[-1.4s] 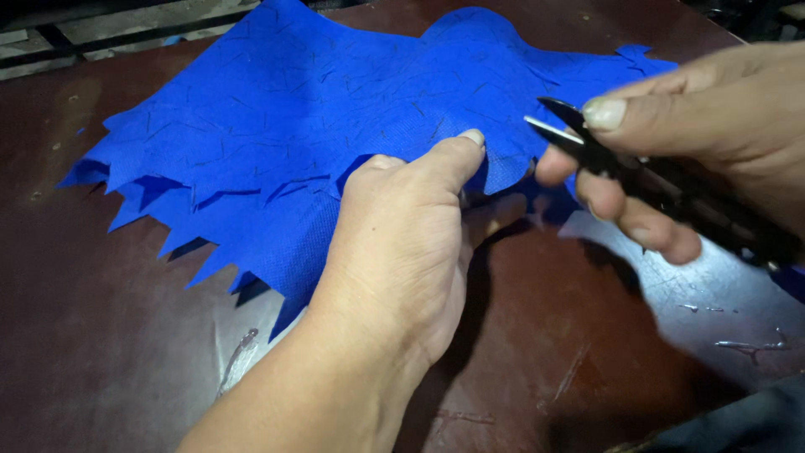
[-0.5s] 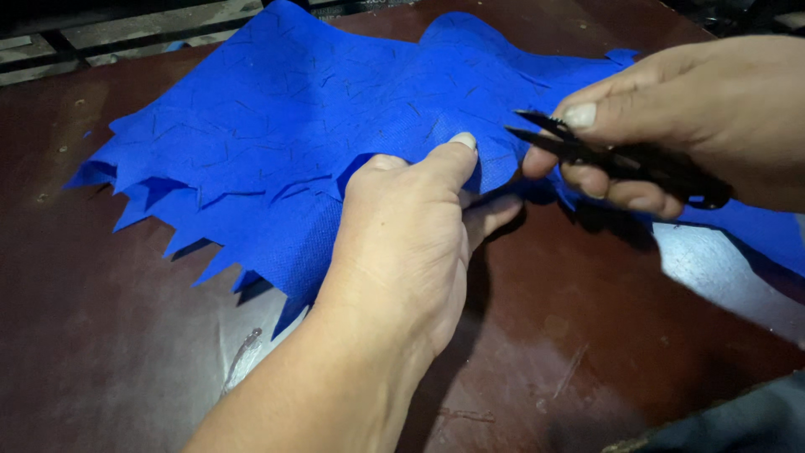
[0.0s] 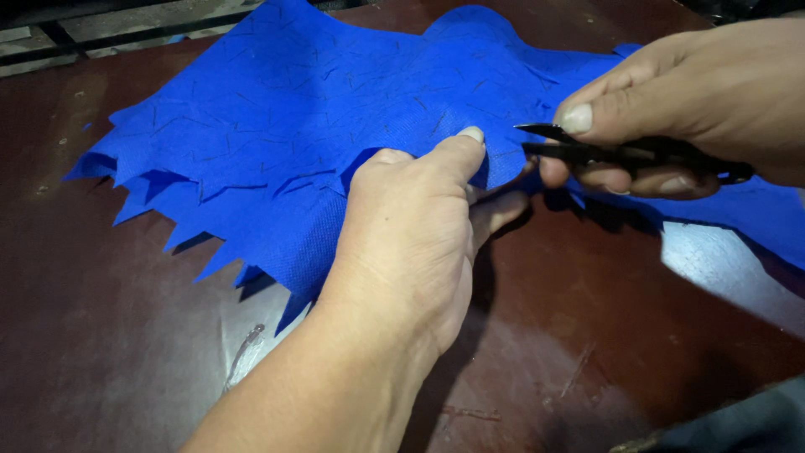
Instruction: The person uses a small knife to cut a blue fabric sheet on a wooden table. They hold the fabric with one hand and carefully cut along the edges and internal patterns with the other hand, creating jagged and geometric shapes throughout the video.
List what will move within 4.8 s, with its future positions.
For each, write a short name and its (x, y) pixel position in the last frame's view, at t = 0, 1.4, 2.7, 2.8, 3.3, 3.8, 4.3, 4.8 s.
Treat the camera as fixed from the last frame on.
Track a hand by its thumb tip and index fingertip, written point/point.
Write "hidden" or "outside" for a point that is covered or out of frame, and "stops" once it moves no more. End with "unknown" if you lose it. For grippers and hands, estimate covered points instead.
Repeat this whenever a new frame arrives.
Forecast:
black thread snips: (635, 154) (605, 133) (607, 131) (606, 128) (588, 124) (587, 130) stops
left hand: (484, 137)/(468, 169) (485, 144)/(517, 143) (487, 134)/(525, 138) (484, 129)/(483, 163) (482, 131)/(492, 152) (469, 133)/(498, 127) (483, 122)/(499, 132) (490, 130)/(503, 157)
right hand: (551, 118)/(544, 191) (527, 97)/(540, 157) (520, 91)/(537, 159) (514, 92)/(554, 152) (507, 88)/(565, 148) (507, 97)/(552, 154) (500, 93)/(569, 154) (498, 104)/(563, 151)

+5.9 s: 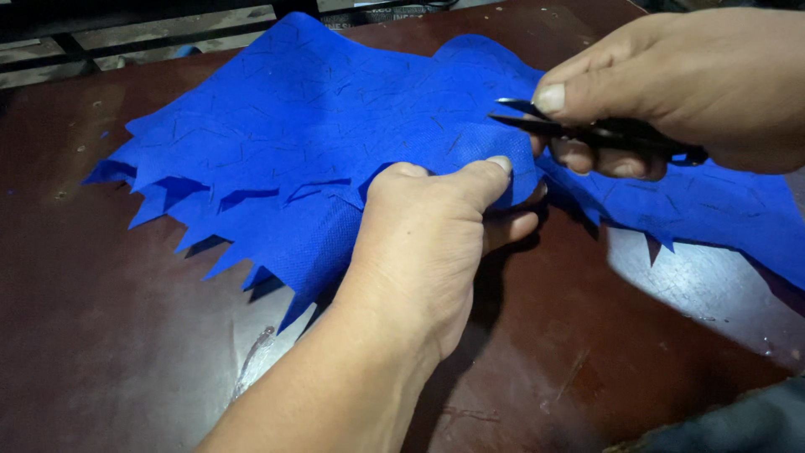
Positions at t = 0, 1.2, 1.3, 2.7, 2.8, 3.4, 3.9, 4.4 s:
large blue fabric sheet: (377, 126) (377, 130) (378, 130) (382, 127) (385, 127) (390, 129) (386, 127) (396, 125)
black thread snips: (600, 133) (592, 158) (593, 160) (589, 130) (593, 134) (596, 161) (586, 123) (631, 122)
left hand: (515, 163)/(521, 168) (506, 159)/(505, 184) (508, 161)/(516, 183) (510, 164)/(478, 178) (509, 161)/(474, 172) (500, 153)/(467, 165) (456, 91)/(489, 111) (428, 114)/(477, 121)
right hand: (528, 99)/(547, 160) (524, 112)/(577, 178) (524, 117)/(578, 177) (557, 82)/(541, 135) (560, 89)/(544, 136) (551, 122)/(547, 157) (537, 157)/(537, 149) (606, 120)/(604, 124)

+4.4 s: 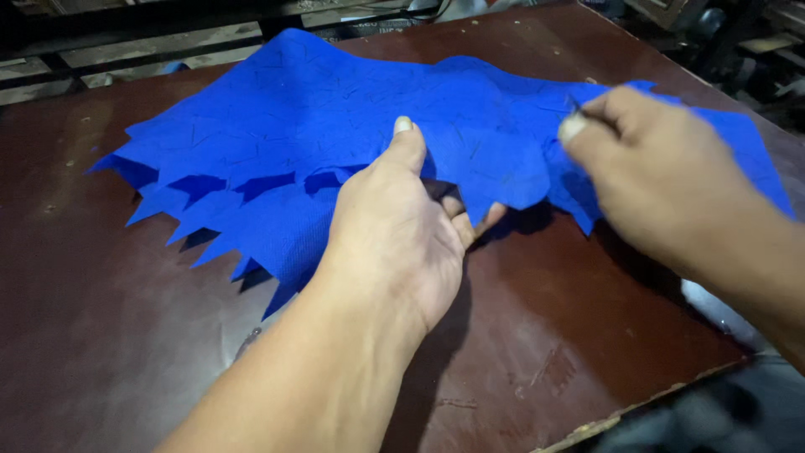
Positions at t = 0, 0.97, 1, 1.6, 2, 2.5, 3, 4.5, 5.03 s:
large blue fabric sheet: (377, 132) (402, 128) (403, 127) (413, 124) (419, 128) (424, 132) (425, 131) (422, 133) (415, 133)
black thread snips: (595, 126) (578, 257) (577, 254) (598, 221) (605, 226) (612, 222) (615, 202) (607, 190) (606, 204)
left hand: (406, 121)/(452, 127) (436, 95)/(503, 157) (438, 91)/(497, 160) (481, 91)/(547, 166) (489, 95)/(556, 167) (500, 101)/(567, 166) (493, 98)/(563, 158) (489, 110)/(561, 147) (467, 104)/(543, 132)
right hand: (572, 125)/(573, 128) (557, 183)/(511, 213) (558, 182)/(513, 211) (575, 135)/(577, 188) (576, 143)/(594, 178) (581, 143)/(575, 160) (602, 118)/(598, 150) (577, 102)/(594, 135) (598, 124)/(550, 156)

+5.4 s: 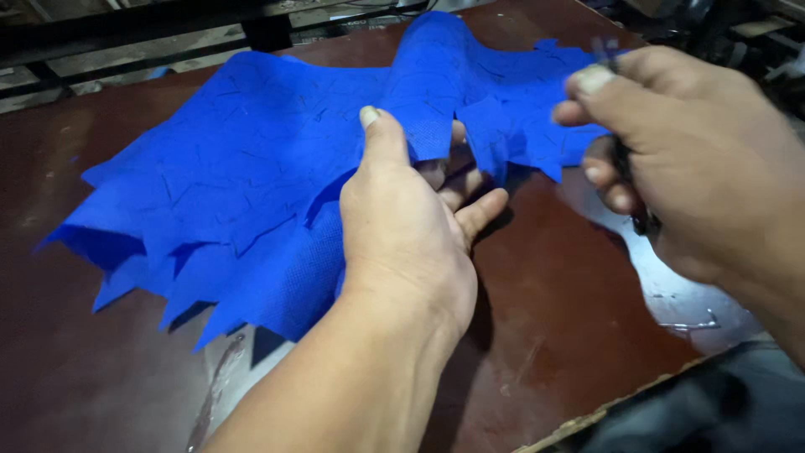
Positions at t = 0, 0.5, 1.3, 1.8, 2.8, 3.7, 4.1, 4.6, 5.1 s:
large blue fabric sheet: (346, 138) (345, 136) (328, 143) (330, 151) (347, 149) (331, 156) stops
black thread snips: (624, 151) (533, 144) (584, 143) (558, 138) (538, 166) (549, 165) (543, 166) (537, 164) (535, 165)
small blue fabric cutout: hidden hidden (486, 172) (491, 165) (479, 158) (471, 192) (471, 191) (483, 196) (480, 193)
left hand: (367, 114)/(440, 114) (495, 122)/(444, 154) (462, 161)/(443, 175) (468, 149)/(469, 156) (467, 156)/(436, 157) (457, 209)/(455, 222) (457, 210)/(461, 226) (473, 204)/(465, 228) (467, 205)/(460, 225)
right hand: (584, 77)/(572, 90) (504, 120)/(489, 125) (526, 108)/(502, 146) (530, 81)/(499, 106) (502, 139)/(479, 129) (490, 149)/(540, 194) (480, 150)/(537, 196) (471, 159)/(531, 185) (473, 149)/(534, 197)

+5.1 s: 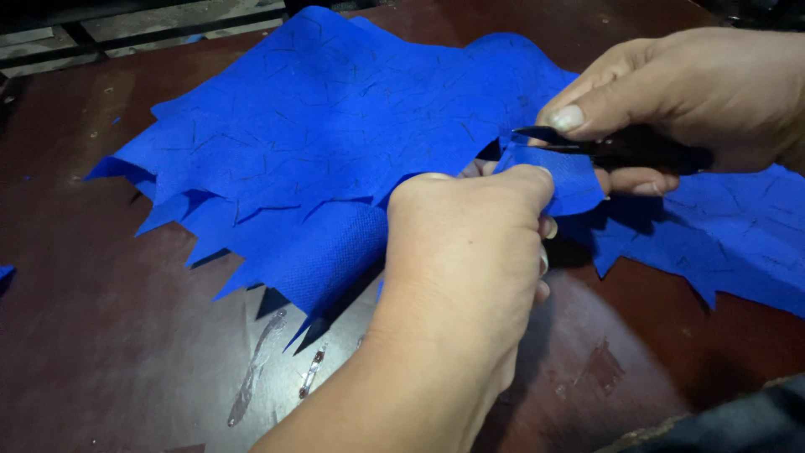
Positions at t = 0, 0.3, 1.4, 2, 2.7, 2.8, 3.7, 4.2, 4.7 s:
large blue fabric sheet: (405, 128) (404, 128) (400, 127) (402, 128) (444, 108) stops
black thread snips: (616, 148) (616, 148) (614, 149) (623, 153) (605, 143) (612, 153) (573, 153) (643, 103) (598, 87)
small blue fabric cutout: (560, 176) (561, 176) (559, 181) (562, 182) (526, 164) (536, 164) outside (359, 52) (387, 73)
left hand: (540, 189)/(535, 210) (540, 191)/(528, 212) (539, 188)/(533, 230) (541, 192)/(531, 223) (515, 186)/(523, 169) (524, 194)/(535, 176) (357, 5)/outside (357, 59)/(342, 57) (382, 72)/(367, 72)
right hand: (547, 128)/(607, 185) (545, 130)/(614, 183) (536, 136)/(597, 196) (539, 142)/(610, 181) (572, 76)/(521, 144) (565, 89)/(525, 142) (509, 164)/(519, 198) (625, 42)/(561, 82) (573, 55)/(547, 65)

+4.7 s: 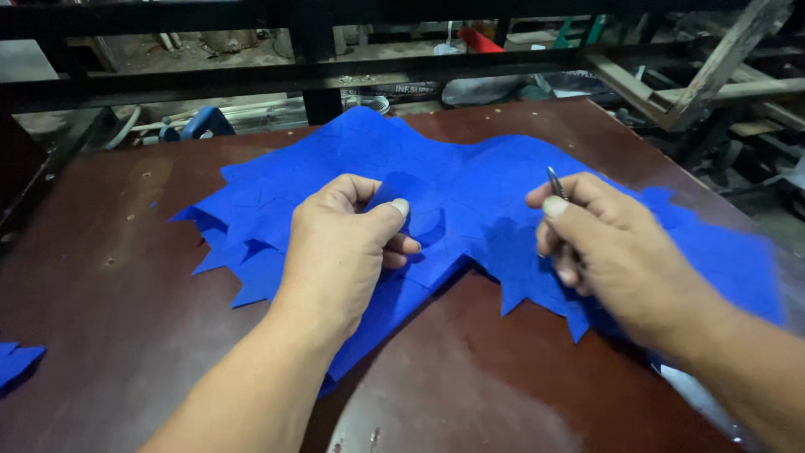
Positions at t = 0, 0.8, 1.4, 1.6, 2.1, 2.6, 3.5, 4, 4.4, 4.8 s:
black thread snips: (570, 229) (486, 203) (478, 208) (478, 209) (465, 224) (486, 247) (489, 235) (471, 250) (467, 255) (465, 257)
small blue fabric cutout: (407, 205) (401, 198) (393, 201) (393, 201) (391, 195) (397, 205) (432, 219) (402, 193) stops
left hand: (404, 204)/(392, 204) (401, 204)/(376, 204) (403, 202)/(379, 200) (402, 203)/(383, 200) (391, 192)/(370, 191) (403, 214)/(395, 181) (434, 220)/(415, 223) (398, 193)/(384, 193) (399, 195)/(387, 198) (392, 190)/(385, 204)
right hand: (551, 205)/(531, 206) (485, 182)/(463, 177) (479, 184)/(453, 185) (479, 187)/(453, 186) (466, 195)/(439, 197) (471, 191)/(450, 203) (442, 225)/(460, 218) (457, 206)/(437, 210) (453, 206)/(430, 228) (451, 209)/(429, 235)

